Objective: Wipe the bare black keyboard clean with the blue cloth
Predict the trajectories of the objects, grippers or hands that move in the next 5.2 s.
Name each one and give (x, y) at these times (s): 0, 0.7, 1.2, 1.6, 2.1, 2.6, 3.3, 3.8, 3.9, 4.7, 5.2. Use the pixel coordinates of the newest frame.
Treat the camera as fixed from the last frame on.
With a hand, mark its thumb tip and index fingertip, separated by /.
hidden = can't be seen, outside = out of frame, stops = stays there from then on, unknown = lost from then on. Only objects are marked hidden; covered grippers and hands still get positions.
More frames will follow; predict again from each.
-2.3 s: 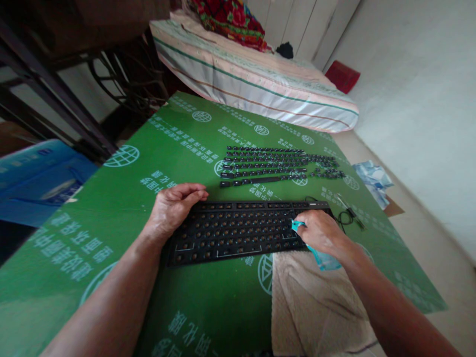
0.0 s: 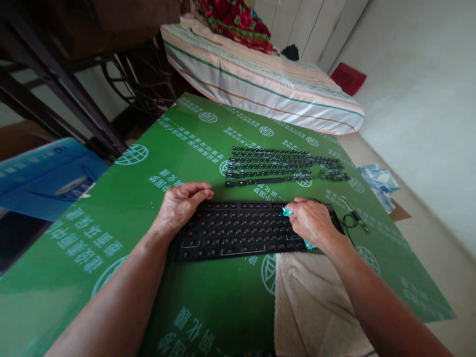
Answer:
blue cloth: (289, 213) (289, 218) (283, 216) (282, 214) (281, 219) (275, 214) (270, 214) (268, 220) (269, 214) (259, 216) (261, 215)
right hand: (293, 214)/(289, 220) (294, 218)/(290, 223) (286, 217)/(282, 221) (286, 215)/(282, 220) (284, 218)/(280, 223) (280, 216)/(277, 220) (275, 216)/(271, 219) (273, 219)/(269, 226) (273, 216)/(268, 222) (264, 218)/(260, 223) (262, 215)/(258, 219)

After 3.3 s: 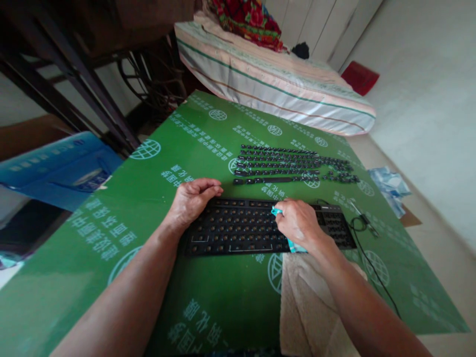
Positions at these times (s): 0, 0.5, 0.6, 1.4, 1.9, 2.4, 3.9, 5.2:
blue cloth: (277, 212) (275, 218) (276, 212) (266, 214) (268, 213) (257, 212) (272, 230) (273, 237)
left hand: (221, 190)/(222, 186) (221, 189)/(222, 186) (221, 189)/(222, 186) (221, 189)/(222, 186) (221, 190)/(221, 186) (221, 190)/(222, 187) (217, 180)/(220, 188) (217, 183)/(220, 189)
right hand: (282, 214)/(278, 218) (280, 217)/(275, 225) (280, 215)/(275, 220) (272, 216)/(267, 221) (270, 214)/(265, 217) (261, 214)/(257, 218) (270, 221)/(261, 219) (272, 224)/(269, 230)

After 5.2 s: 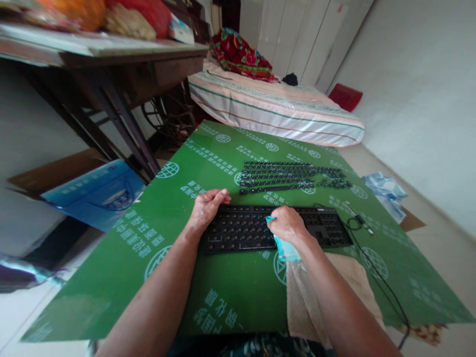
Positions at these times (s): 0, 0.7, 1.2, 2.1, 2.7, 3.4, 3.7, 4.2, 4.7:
blue cloth: (277, 236) (276, 224) (277, 224) (267, 227) (261, 226) (247, 242) (242, 244) (220, 229) (221, 229)
right hand: (275, 225)/(273, 230) (280, 225)/(276, 229) (284, 225)/(280, 230) (275, 227)/(270, 230) (265, 228)/(262, 231) (241, 227)/(240, 233) (234, 228)/(231, 233) (223, 228)/(218, 232) (227, 225)/(223, 230)

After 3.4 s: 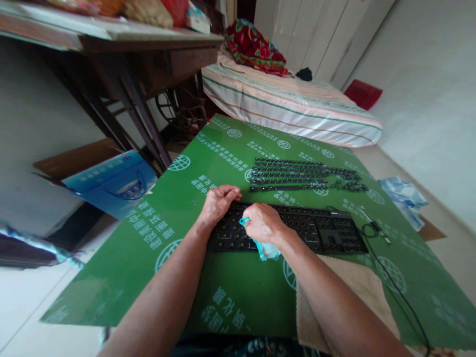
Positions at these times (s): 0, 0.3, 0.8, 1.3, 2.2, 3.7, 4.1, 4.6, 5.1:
blue cloth: (257, 241) (252, 242) (229, 225) (231, 225) (250, 218) (238, 238) (231, 240) (234, 231) (236, 236)
left hand: (241, 190)/(241, 193) (240, 187)/(241, 196) (238, 185)/(240, 194) (235, 183)/(239, 193) stops
right hand: (251, 225)/(249, 230) (243, 225)/(241, 230) (233, 225)/(227, 228) (237, 222)/(232, 227) (257, 216)/(252, 224) (244, 232)/(243, 240) (238, 233)/(236, 242) (238, 230)/(232, 234) (239, 235)/(236, 241)

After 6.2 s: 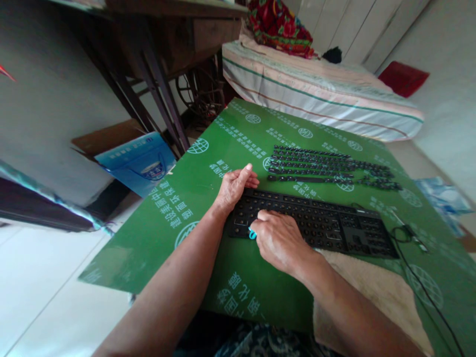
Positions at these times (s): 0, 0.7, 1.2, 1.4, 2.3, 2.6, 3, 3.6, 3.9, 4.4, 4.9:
blue cloth: (253, 234) (249, 233) (235, 236) (235, 233) (282, 240) (261, 236) (278, 258) (245, 236) (261, 248) (286, 237) (275, 240)
left hand: (252, 163)/(258, 178) (254, 164)/(258, 178) (254, 165)/(257, 178) (255, 165)/(258, 178) (256, 166)/(258, 179) (256, 167)/(259, 179) (257, 169)/(260, 180) (258, 169)/(260, 180) stops
right hand: (260, 232)/(256, 238) (258, 234)/(253, 239) (243, 237)/(241, 241) (242, 237)/(239, 239) (282, 237)/(277, 246) (268, 239)/(264, 245) (269, 239)/(273, 250) (251, 241)/(251, 245) (259, 240)/(261, 251) (287, 237)/(282, 245) (274, 235)/(276, 245)

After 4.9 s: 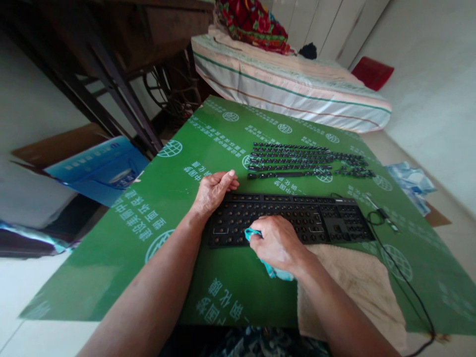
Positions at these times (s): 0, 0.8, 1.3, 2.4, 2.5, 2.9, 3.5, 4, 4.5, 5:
blue cloth: (257, 241) (282, 245) (274, 250) (282, 247) (286, 244) (274, 250) (264, 249) (250, 235) (304, 244) (316, 253)
right hand: (255, 236)/(258, 247) (270, 227)/(278, 236) (269, 232)/(275, 239) (274, 227)/(281, 234) (278, 227)/(285, 234) (265, 232)/(270, 243) (255, 235)/(259, 245) (251, 235)/(254, 244) (295, 226)/(297, 236) (310, 236)/(316, 248)

